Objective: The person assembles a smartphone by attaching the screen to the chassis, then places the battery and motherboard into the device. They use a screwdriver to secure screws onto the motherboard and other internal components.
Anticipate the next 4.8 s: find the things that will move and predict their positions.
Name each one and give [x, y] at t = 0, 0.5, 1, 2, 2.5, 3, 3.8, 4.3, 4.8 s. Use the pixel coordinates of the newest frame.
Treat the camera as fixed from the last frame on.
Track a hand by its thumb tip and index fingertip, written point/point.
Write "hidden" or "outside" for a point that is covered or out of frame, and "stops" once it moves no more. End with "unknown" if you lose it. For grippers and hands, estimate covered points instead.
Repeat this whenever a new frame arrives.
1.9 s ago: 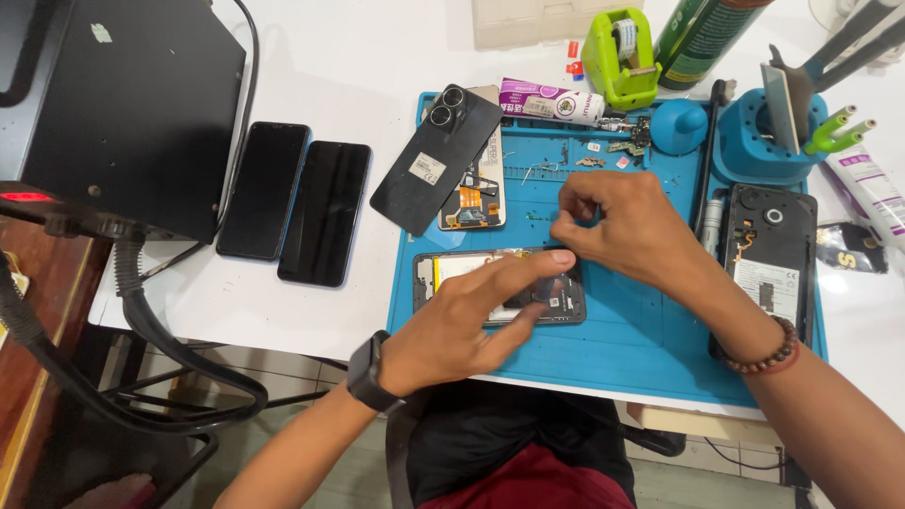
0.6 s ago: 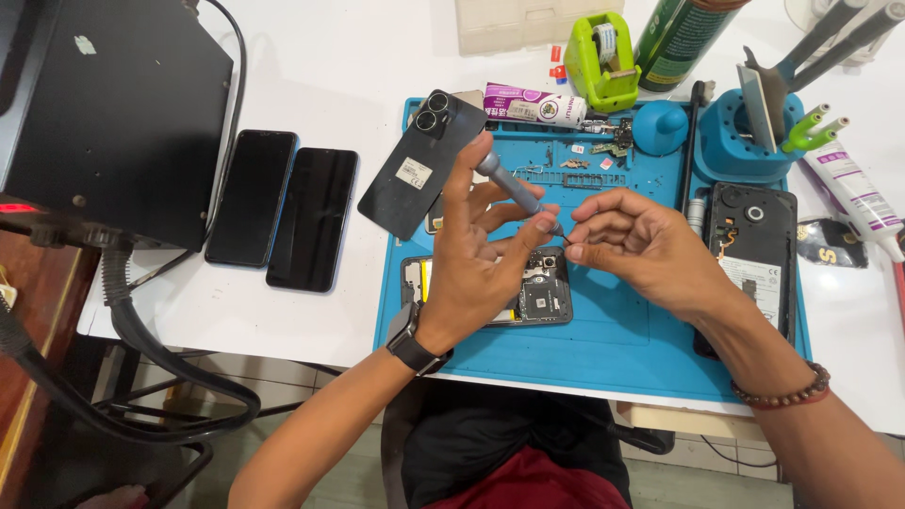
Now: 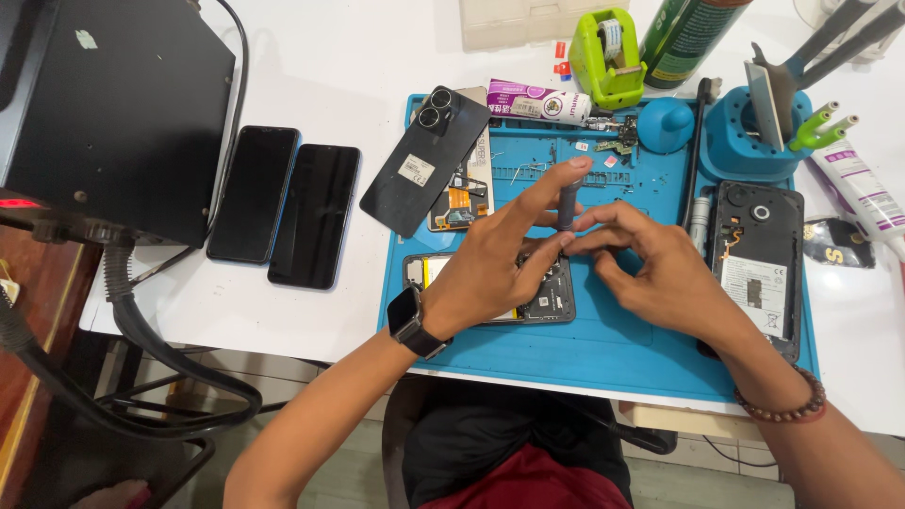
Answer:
grey-blue precision screwdriver: [567, 205] [576, 221] [581, 227] [581, 216] [585, 218] [533, 178] [533, 182] [554, 207] [568, 250]
left hand: [564, 243]/[576, 161] [569, 251]/[595, 176] [564, 260]/[599, 188] [580, 263]/[597, 178] [583, 257]/[599, 166] [569, 220]/[496, 123] [570, 226]/[500, 128] [570, 247]/[536, 144] [573, 292]/[580, 203]
right hand: [600, 261]/[580, 221] [602, 258]/[593, 200] [642, 223]/[614, 192] [584, 217]/[579, 211] [606, 250]/[609, 228] [604, 256]/[609, 226] [602, 246]/[607, 225] [581, 276]/[586, 250] [608, 311]/[595, 273]

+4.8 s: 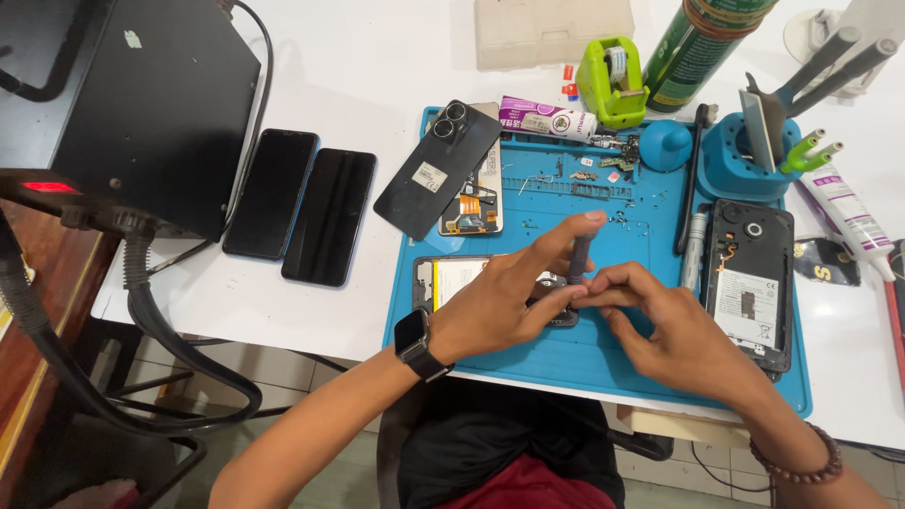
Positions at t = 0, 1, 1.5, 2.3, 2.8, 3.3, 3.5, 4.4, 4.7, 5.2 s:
grey-blue precision screwdriver: [578, 257] [580, 297] [590, 283] [544, 226] [550, 231] [557, 271] [558, 276] [564, 295] [563, 297] [560, 306]
left hand: [581, 298]/[592, 213] [590, 327]/[631, 278] [586, 320]/[619, 238] [572, 266]/[514, 169] [572, 271]/[531, 179] [557, 307]/[569, 226] [556, 313]/[570, 235] [558, 327]/[592, 274] [564, 331]/[594, 272] [557, 337]/[589, 272]
right hand: [610, 320]/[600, 283] [546, 232]/[544, 220] [540, 221]/[553, 208] [597, 298]/[608, 269] [599, 291]/[610, 261] [584, 331]/[576, 296] [587, 335]/[574, 294] [601, 333]/[599, 257] [629, 307]/[618, 251] [544, 235]/[546, 229]

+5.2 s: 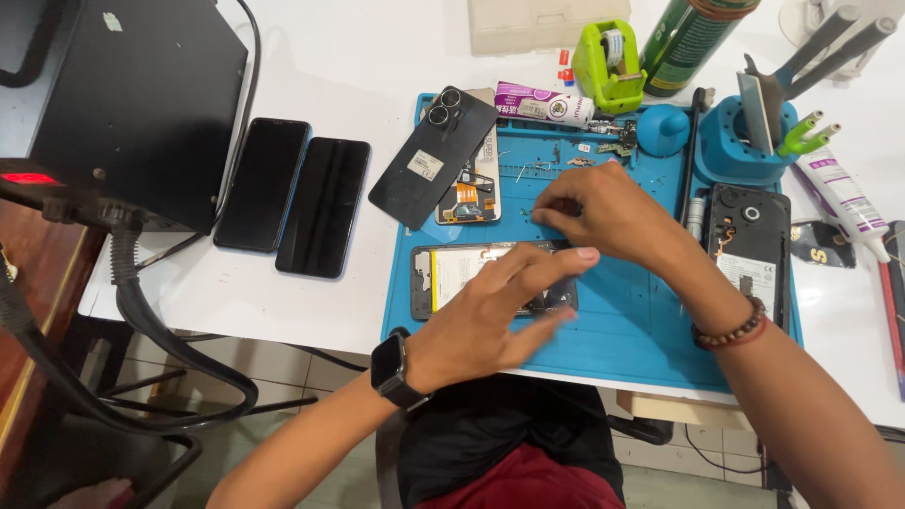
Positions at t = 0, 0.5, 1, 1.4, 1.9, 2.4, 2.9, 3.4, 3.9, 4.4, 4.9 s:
grey-blue precision screwdriver: [559, 288] [563, 280] [504, 176] [504, 173] [551, 186] [559, 192] [574, 203] [569, 219] [565, 200] [537, 175] [539, 174]
left hand: [556, 320]/[589, 253] [570, 312]/[595, 237] [540, 211]/[469, 125] [538, 206]/[468, 123] [559, 222]/[556, 133] [561, 226]/[574, 148] [571, 236]/[604, 165] [560, 244]/[597, 179] [565, 230]/[577, 149] [563, 209]/[508, 116] [567, 212]/[510, 122]
right hand: [541, 219]/[543, 213] [569, 218]/[582, 199] [577, 234]/[579, 202] [574, 234]/[577, 199] [571, 249]/[566, 211] [584, 245]/[573, 203] [623, 221]/[613, 162] [560, 225]/[563, 207] [579, 210]/[594, 192] [600, 250]/[604, 226] [604, 245]/[610, 210]

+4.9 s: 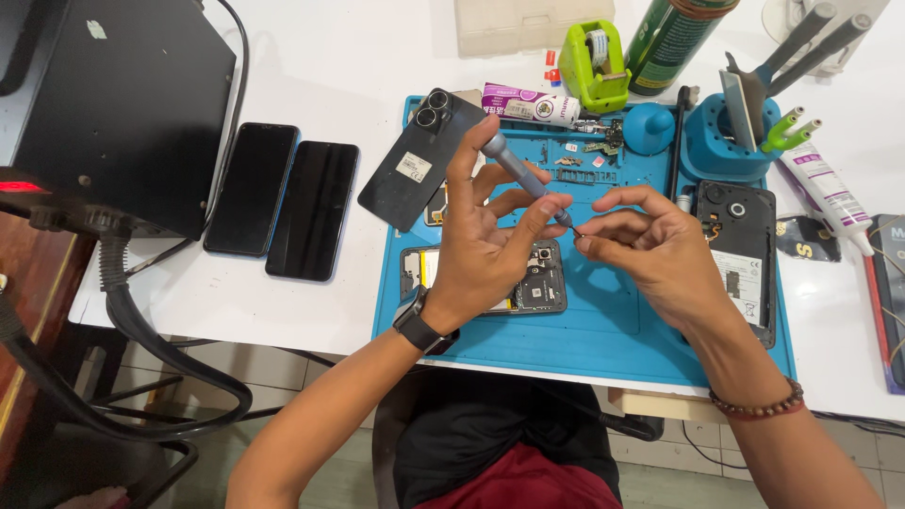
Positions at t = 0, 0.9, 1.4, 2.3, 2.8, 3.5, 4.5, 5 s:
grey-blue precision screwdriver: [523, 174] [544, 185] [571, 247] [581, 277] [577, 277] hidden hidden [361, 250]
left hand: [551, 211]/[494, 124] [561, 225]/[537, 135] [573, 284]/[585, 198] [566, 306]/[609, 247] [590, 312]/[605, 248] [582, 320]/[616, 260] [575, 304]/[600, 244] [397, 270]/[306, 207]
right hand: [591, 243]/[597, 209] [579, 250]/[587, 209] [592, 306]/[584, 260] [623, 303]/[619, 237] [657, 307]/[641, 229] [563, 225]/[563, 210] [529, 208]/[526, 204] [554, 208]/[553, 190]

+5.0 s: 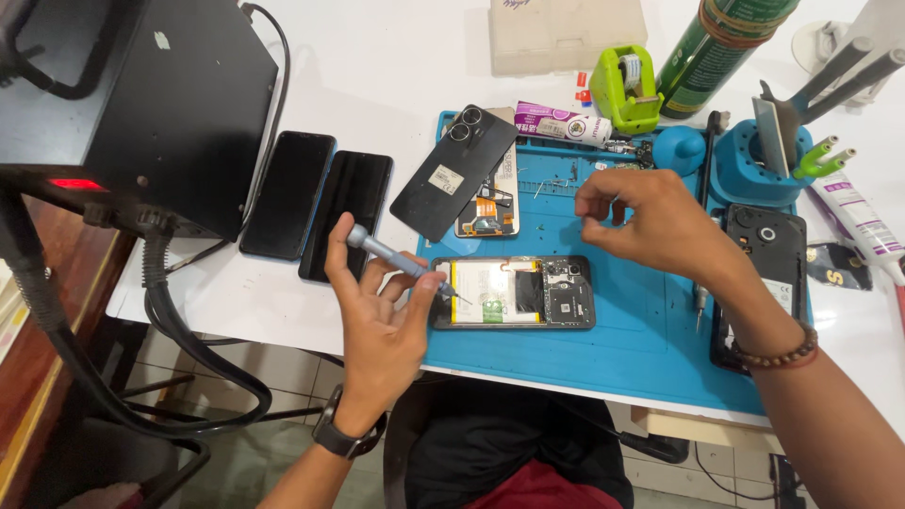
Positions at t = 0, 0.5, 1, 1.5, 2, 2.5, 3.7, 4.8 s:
grey-blue precision screwdriver: [399, 262] [450, 222] [474, 220] [489, 224] [500, 234] [508, 249] [514, 255] [508, 241]
opened smartphone with yellow-edged battery: [512, 293] [586, 293] stops
left hand: [432, 283]/[348, 218] [484, 249]/[402, 179] [503, 249]/[432, 179] [511, 258]/[457, 178] [510, 268]/[499, 191] [502, 281]/[516, 210] [519, 285]/[527, 212] [527, 275]/[500, 201]
right hand: [586, 229]/[586, 211] [558, 261]/[558, 238] [544, 268]/[541, 234] [544, 267]/[546, 233] [537, 283]/[526, 250] [586, 217]/[584, 199] [567, 243]/[563, 224] [554, 259]/[549, 244]

